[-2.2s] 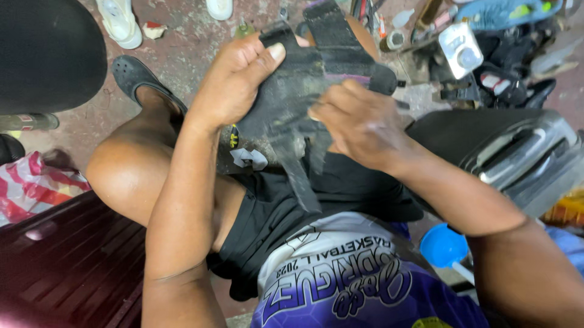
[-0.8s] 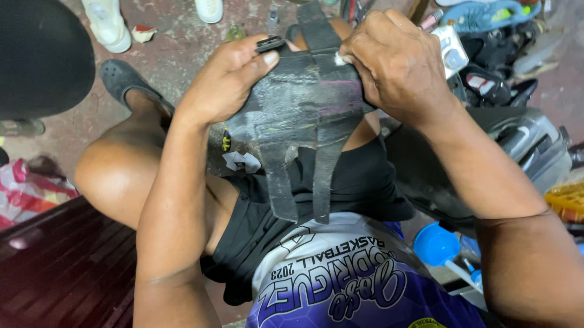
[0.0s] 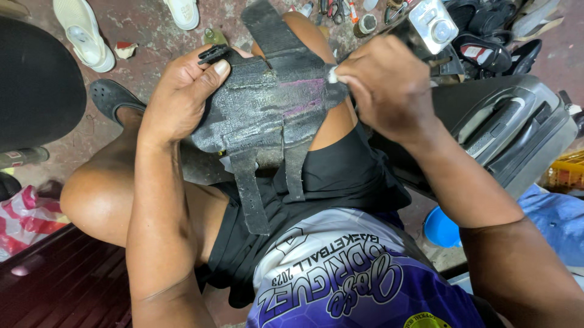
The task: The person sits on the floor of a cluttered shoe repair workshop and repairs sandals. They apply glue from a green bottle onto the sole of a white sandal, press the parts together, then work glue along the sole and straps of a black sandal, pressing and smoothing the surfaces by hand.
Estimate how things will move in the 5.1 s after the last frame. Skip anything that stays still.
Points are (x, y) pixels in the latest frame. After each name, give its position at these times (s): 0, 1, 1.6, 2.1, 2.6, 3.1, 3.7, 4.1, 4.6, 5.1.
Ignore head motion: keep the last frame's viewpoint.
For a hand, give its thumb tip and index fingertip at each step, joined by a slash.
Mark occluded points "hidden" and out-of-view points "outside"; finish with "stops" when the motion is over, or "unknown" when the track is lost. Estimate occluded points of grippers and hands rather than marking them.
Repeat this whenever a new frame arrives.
black strapped sandal with purple patch: (269, 105) (269, 89) (280, 87) (295, 88) (295, 87) (292, 76) (293, 76) (281, 64) (279, 78) (270, 82)
small white cotton wad: (333, 75) (289, 110) (294, 113) (240, 138) (212, 122) (223, 82) (217, 66) (240, 108) (239, 84) (286, 77)
left hand: (230, 68)/(248, 62) (188, 56)/(224, 64) (212, 82)/(244, 60) (217, 82)/(253, 65) (187, 74)/(246, 63) (197, 69)/(238, 49) (195, 68)/(239, 43) (192, 70)/(226, 42) (197, 74)/(232, 49) (192, 84)/(218, 51)
right hand: (346, 76)/(346, 73) (295, 111)/(292, 105) (303, 115)/(295, 111) (253, 142)/(244, 140) (229, 113)/(221, 113) (240, 92)/(231, 87) (241, 80)/(232, 78) (258, 104)/(249, 100) (252, 92)/(247, 91) (300, 83)/(296, 84)

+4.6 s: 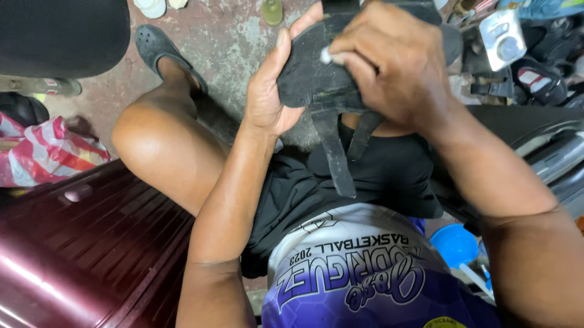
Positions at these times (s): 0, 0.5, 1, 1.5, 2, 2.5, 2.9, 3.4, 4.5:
black strapped sandal with purple patch: (360, 59) (348, 61) (365, 71) (371, 64) (375, 67) (378, 57) (368, 68) (362, 72) (338, 69)
small white cotton wad: (327, 56) (375, 59) (385, 74) (357, 109) (328, 47) (316, 45) (418, 2) (368, 31) (397, 67)
left hand: (280, 36)/(319, 17) (270, 46)/(301, 16) (293, 73)/(325, 31) (297, 69)/(322, 36) (307, 73)/(333, 41) (319, 92)/(331, 32) (299, 85)/(322, 34) (302, 93)/(327, 35) (260, 93)/(292, 35)
right hand: (337, 68)/(333, 66) (387, 68)/(385, 69) (399, 80)/(399, 78) (373, 118)/(372, 109) (346, 53)/(348, 48) (336, 47)/(333, 40) (416, 14)/(414, 16) (385, 27)/(387, 31) (430, 67)/(426, 61)

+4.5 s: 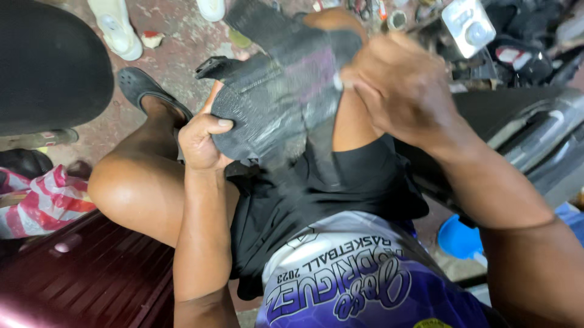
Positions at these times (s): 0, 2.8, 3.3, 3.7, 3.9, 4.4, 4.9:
black strapped sandal with purple patch: (285, 91) (251, 90) (251, 90) (251, 90) (251, 90) (250, 99) (244, 75)
small white cotton wad: (339, 81) hidden hidden hidden (266, 25) (308, 27) (283, 33)
small green glass bottle: (239, 38) (246, 57) (244, 51) (241, 47) (239, 45) (233, 40) (233, 40)
left hand: (215, 125)/(239, 65) (255, 72)/(242, 67) (255, 68)/(243, 59) (252, 56)/(238, 50) (250, 59)/(236, 49) (241, 95)/(238, 91) (217, 77)/(218, 85)

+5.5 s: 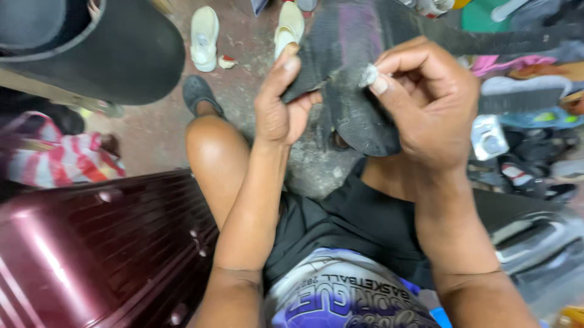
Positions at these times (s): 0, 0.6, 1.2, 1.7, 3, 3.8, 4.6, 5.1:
black strapped sandal with purple patch: (360, 68) (367, 66) (372, 76) (365, 82) (364, 75) (380, 116) (369, 108) (365, 111)
small white cotton wad: (370, 76) (374, 39) (360, 23) (345, 63) (365, 86) (397, 66) (400, 46) (392, 96)
left hand: (293, 61)/(306, 54) (322, 57)/(346, 57) (322, 57)/(337, 70) (321, 54)/(338, 63) (306, 46)/(346, 27) (335, 72)/(372, 68) (324, 61)/(369, 60) (325, 57)/(367, 63)
right hand: (369, 74)/(376, 73) (377, 43)/(379, 39) (372, 32)/(370, 28) (361, 59)/(360, 53) (377, 92)/(372, 86) (405, 64)/(411, 65) (413, 49)/(415, 46) (408, 89)/(408, 87)

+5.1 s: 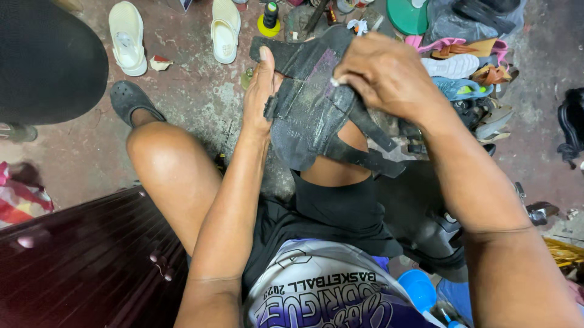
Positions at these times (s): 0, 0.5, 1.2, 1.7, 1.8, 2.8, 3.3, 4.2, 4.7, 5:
black strapped sandal with purple patch: (312, 98) (311, 100) (312, 98) (295, 101) (291, 98) (246, 120) (259, 144) hidden hidden hidden
small white cotton wad: (335, 81) (347, 81) (350, 84) (330, 92) (328, 99) hidden hidden (356, 144) (352, 156) (353, 156)
left hand: (264, 47)/(306, 50) (258, 50)/(268, 89) (257, 49)/(271, 84) (250, 53)/(259, 59) (248, 51)/(255, 68) (213, 87)/(219, 99) (200, 99)/(207, 117) (266, 78)/(273, 84) (292, 74)/(299, 83) (293, 75)/(300, 84)
right hand: (349, 72)/(349, 70) (358, 85)/(357, 82) (358, 86)/(358, 85) (342, 100)/(338, 85) (341, 109)/(336, 93) unknown

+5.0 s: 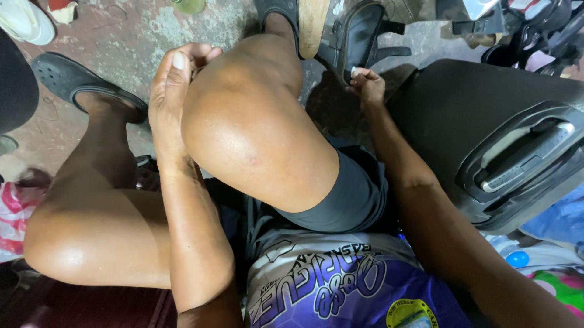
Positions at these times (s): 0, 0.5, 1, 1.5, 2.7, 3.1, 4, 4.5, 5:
small white cotton wad: (355, 72) (386, 25) (392, 22) outside hidden outside (16, 214) outside outside
black strapped sandal with purple patch: (360, 40) (361, 40) (385, 35) outside outside outside outside outside outside
left hand: (177, 55)/(207, 50) (185, 50)/(212, 48) (197, 45)/(217, 47) (179, 81)/(160, 56) outside outside outside outside outside
right hand: (351, 66)/(352, 65) (390, 21)/(388, 22) (404, 19)/(398, 17) outside unknown

